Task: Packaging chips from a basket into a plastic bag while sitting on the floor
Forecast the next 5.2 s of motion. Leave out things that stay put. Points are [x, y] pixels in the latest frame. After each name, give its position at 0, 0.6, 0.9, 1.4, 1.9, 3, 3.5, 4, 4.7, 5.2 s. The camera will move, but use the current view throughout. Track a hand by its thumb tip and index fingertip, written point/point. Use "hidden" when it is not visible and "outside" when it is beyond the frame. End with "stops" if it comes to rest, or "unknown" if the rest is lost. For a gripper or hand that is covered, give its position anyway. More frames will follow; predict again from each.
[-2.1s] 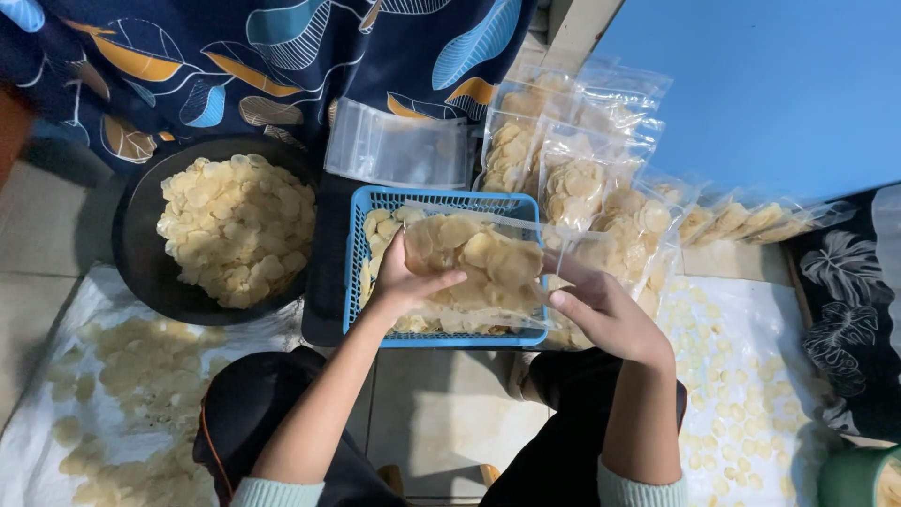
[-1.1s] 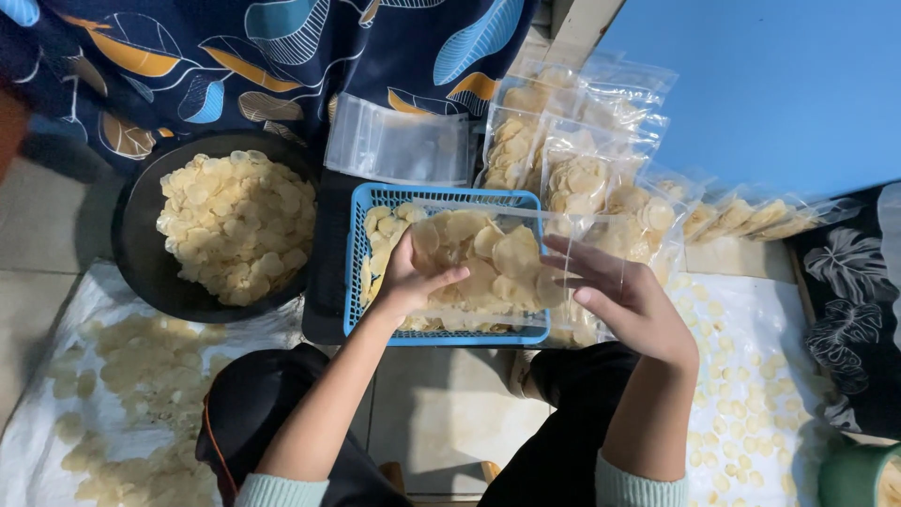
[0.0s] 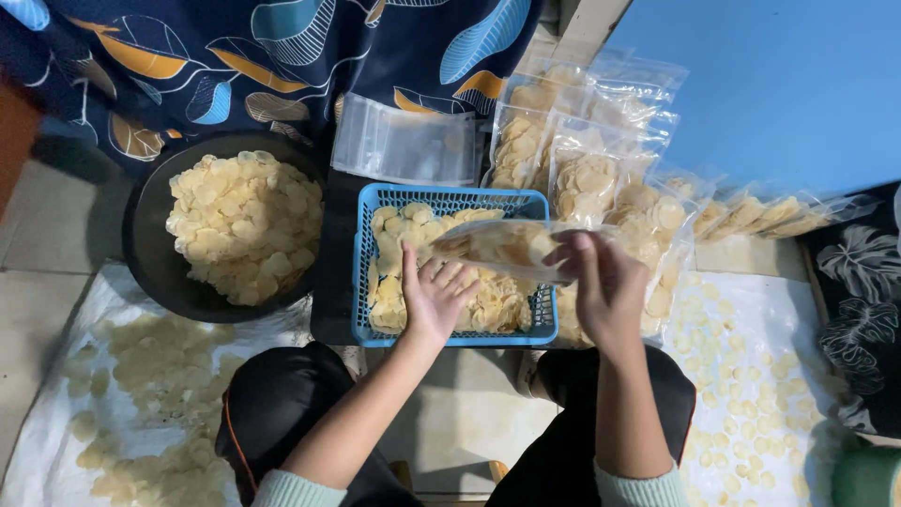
clear plastic zip bag of chips: [510, 248] [449, 261] [447, 250] [445, 247] [435, 244] [472, 266] [451, 250] [449, 251] [447, 248] [457, 257]
left hand: [406, 233]/[433, 252] [374, 224]/[415, 219] [394, 223]/[427, 218] [395, 220]/[426, 215] [383, 216]/[414, 210] [441, 232]/[460, 232] [388, 224]/[426, 211] [394, 226]/[428, 216] [378, 224]/[430, 221] [390, 227]/[440, 222]
right hand: [581, 237]/[554, 239] [472, 306]/[452, 259] [484, 294]/[452, 265] [487, 310]/[459, 278] [494, 311]/[464, 267] [475, 290]/[453, 251] [492, 342]/[482, 315] [505, 327]/[495, 289] [508, 336]/[454, 284] [494, 309]/[465, 266]

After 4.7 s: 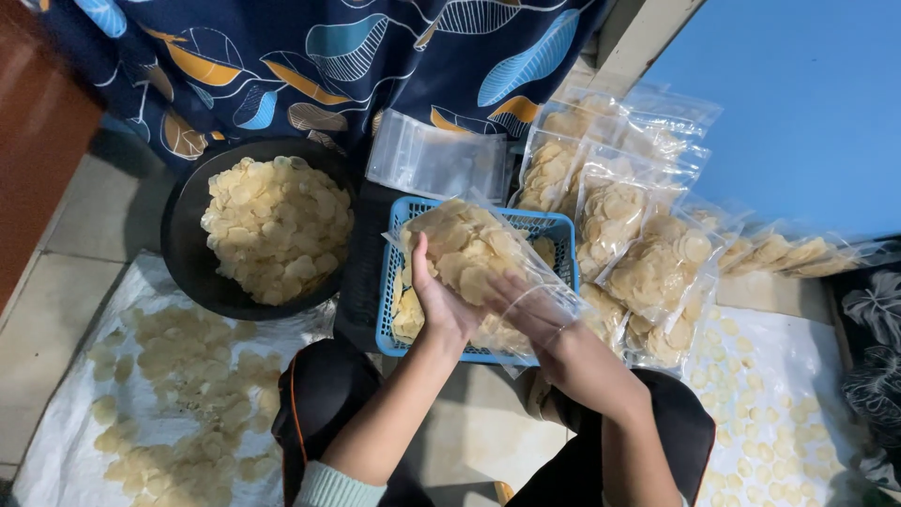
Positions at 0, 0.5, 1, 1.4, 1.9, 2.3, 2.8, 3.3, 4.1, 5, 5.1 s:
clear plastic zip bag of chips: [479, 259] [487, 268] [505, 278] [479, 258] [476, 258] [474, 260] [482, 271] [491, 268] [546, 300] [478, 245] [472, 245]
left hand: [413, 231]/[460, 232] [423, 235]/[469, 234] [450, 242]/[489, 247] [408, 227]/[455, 214] [414, 235]/[461, 221] [423, 232]/[461, 231] [449, 236]/[471, 234] [445, 239]/[487, 235] [573, 385]/[538, 233] [513, 290]/[449, 184] [502, 282]/[443, 182]
right hand: [535, 348]/[487, 294] [521, 321]/[497, 277] [494, 327]/[467, 281] [541, 367]/[521, 343] [510, 328]/[503, 286] [505, 313]/[500, 262] [512, 311]/[507, 251] [504, 327]/[485, 277] [548, 323]/[546, 322] [596, 235]/[592, 212] [562, 222]/[563, 216]

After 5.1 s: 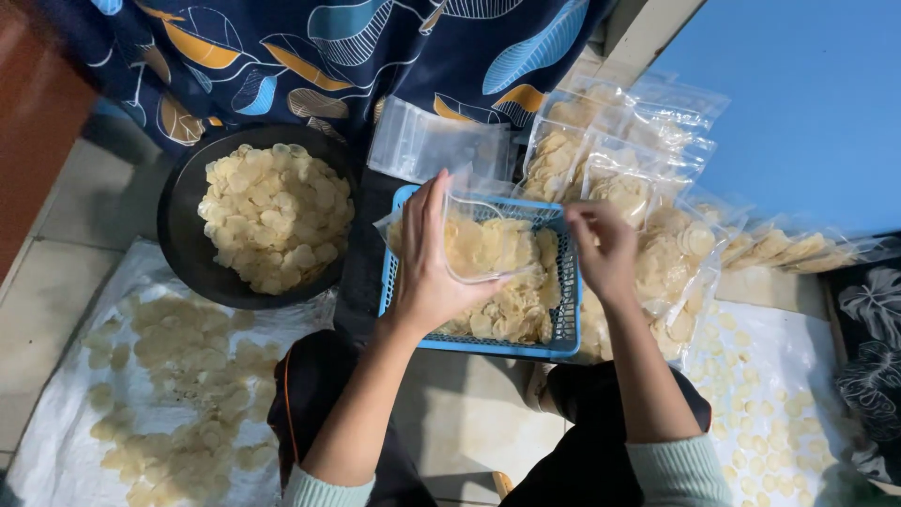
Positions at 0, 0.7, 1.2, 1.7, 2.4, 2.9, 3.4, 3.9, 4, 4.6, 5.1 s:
clear plastic zip bag of chips: [476, 237] [485, 239] [501, 251] [513, 263] [477, 235] [477, 228] [474, 233] [479, 237] [475, 237] [502, 247] [481, 235]
left hand: [506, 274]/[446, 171] [523, 286]/[475, 177] [530, 302]/[496, 191] [538, 312]/[525, 209] [514, 274]/[461, 170] [516, 266]/[460, 160] [520, 271]/[463, 162] [517, 278]/[471, 164] [516, 277]/[472, 165] [529, 289]/[503, 178] [515, 273]/[475, 166]
right hand: [565, 212]/[565, 206] [509, 274]/[511, 267] [522, 281]/[518, 282] [629, 249]/[654, 227] [535, 244]/[533, 246] [495, 263]/[496, 261] [489, 258]/[492, 249] [492, 250]/[499, 235] [495, 249]/[503, 232] [593, 234]/[583, 227] [556, 248]/[551, 241]

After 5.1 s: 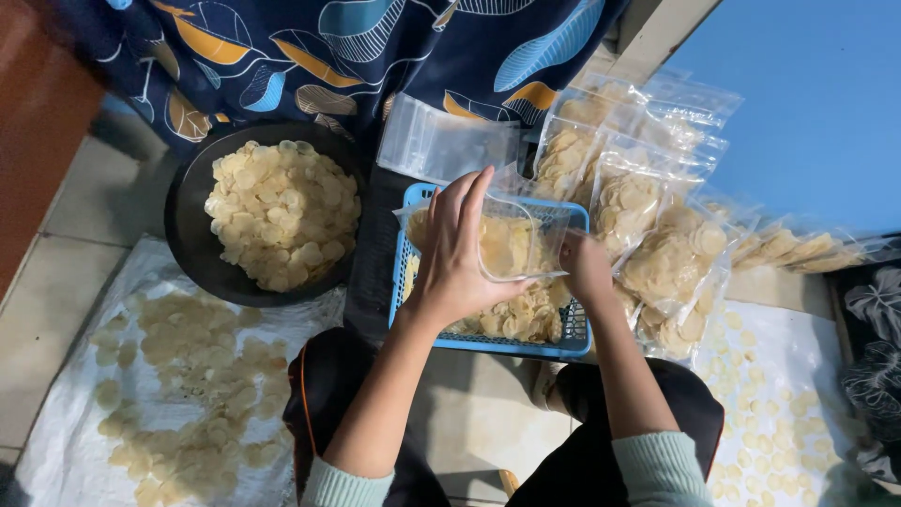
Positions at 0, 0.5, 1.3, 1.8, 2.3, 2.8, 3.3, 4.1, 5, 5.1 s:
clear plastic zip bag of chips: [496, 237] [496, 235] [500, 242] [515, 253] [503, 240] [495, 234] [492, 234] [512, 241] [502, 237] [502, 237]
left hand: [528, 275]/[492, 167] [526, 275]/[490, 167] [531, 283]/[504, 171] [536, 296]/[530, 187] [526, 280]/[500, 172] [530, 274]/[496, 168] [524, 274]/[492, 165] [537, 286]/[518, 175] [529, 280]/[505, 167] [532, 275]/[505, 166]
right hand: [565, 250]/[560, 242] [549, 258]/[557, 264] [542, 243]/[556, 221] [556, 255]/[558, 240] [572, 232]/[569, 231] [496, 272]/[496, 239] [515, 267]/[519, 260] [645, 216]/[642, 225] [545, 253]/[544, 253] [532, 271]/[533, 266]

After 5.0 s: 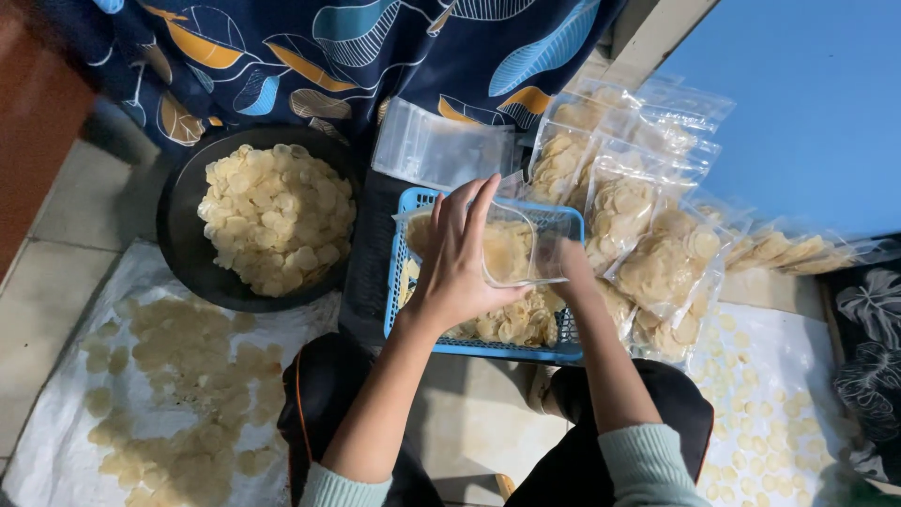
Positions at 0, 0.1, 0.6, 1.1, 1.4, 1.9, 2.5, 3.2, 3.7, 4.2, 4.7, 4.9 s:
clear plastic zip bag of chips: [496, 242] [496, 242] [482, 234] [486, 235] [488, 241] [512, 259] [518, 272] [510, 256] [463, 230] stops
left hand: [524, 284]/[498, 173] [526, 280]/[499, 172] [520, 275]/[486, 165] [519, 275]/[486, 167] [517, 280]/[491, 170] [534, 305]/[533, 200] [541, 320]/[556, 220] [534, 300]/[543, 202] [499, 272]/[463, 161] stops
right hand: [540, 257]/[538, 257] [527, 275]/[528, 270] [518, 262]/[520, 259] [510, 264]/[508, 251] [514, 253]/[517, 222] [584, 287]/[560, 279] [565, 300]/[548, 293] [555, 286]/[533, 282] [516, 246]/[508, 241] [493, 266]/[489, 242] [488, 261]/[487, 235] [490, 259]/[489, 233]

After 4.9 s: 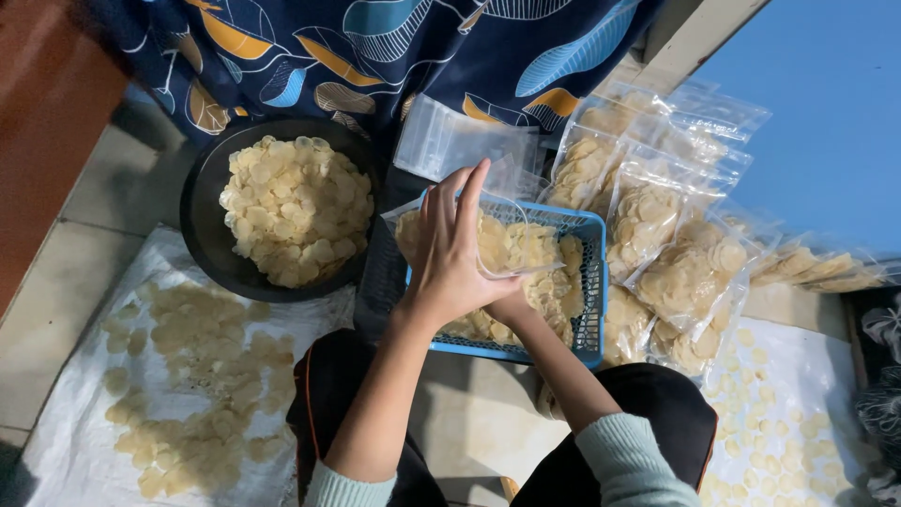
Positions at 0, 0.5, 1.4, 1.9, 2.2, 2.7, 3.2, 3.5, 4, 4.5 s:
clear plastic zip bag of chips: [481, 234] [504, 251] [527, 280] [526, 269] [505, 243] [511, 245] stops
left hand: [515, 272]/[486, 162] [524, 290]/[514, 178] [553, 332]/[583, 235] [545, 313]/[563, 213] [524, 284]/[514, 177] [529, 291]/[521, 182] [533, 289]/[522, 181] [533, 288]/[524, 180] [533, 292]/[526, 185] [531, 297]/[530, 185]
right hand: [506, 264]/[506, 238] [576, 245]/[610, 219] [573, 309]/[547, 308] [579, 289]/[555, 287] [573, 263]/[566, 250] [542, 280]/[538, 258] [545, 283]/[550, 274] [549, 302]/[552, 291] [538, 318]/[547, 295] [577, 294]/[575, 278]

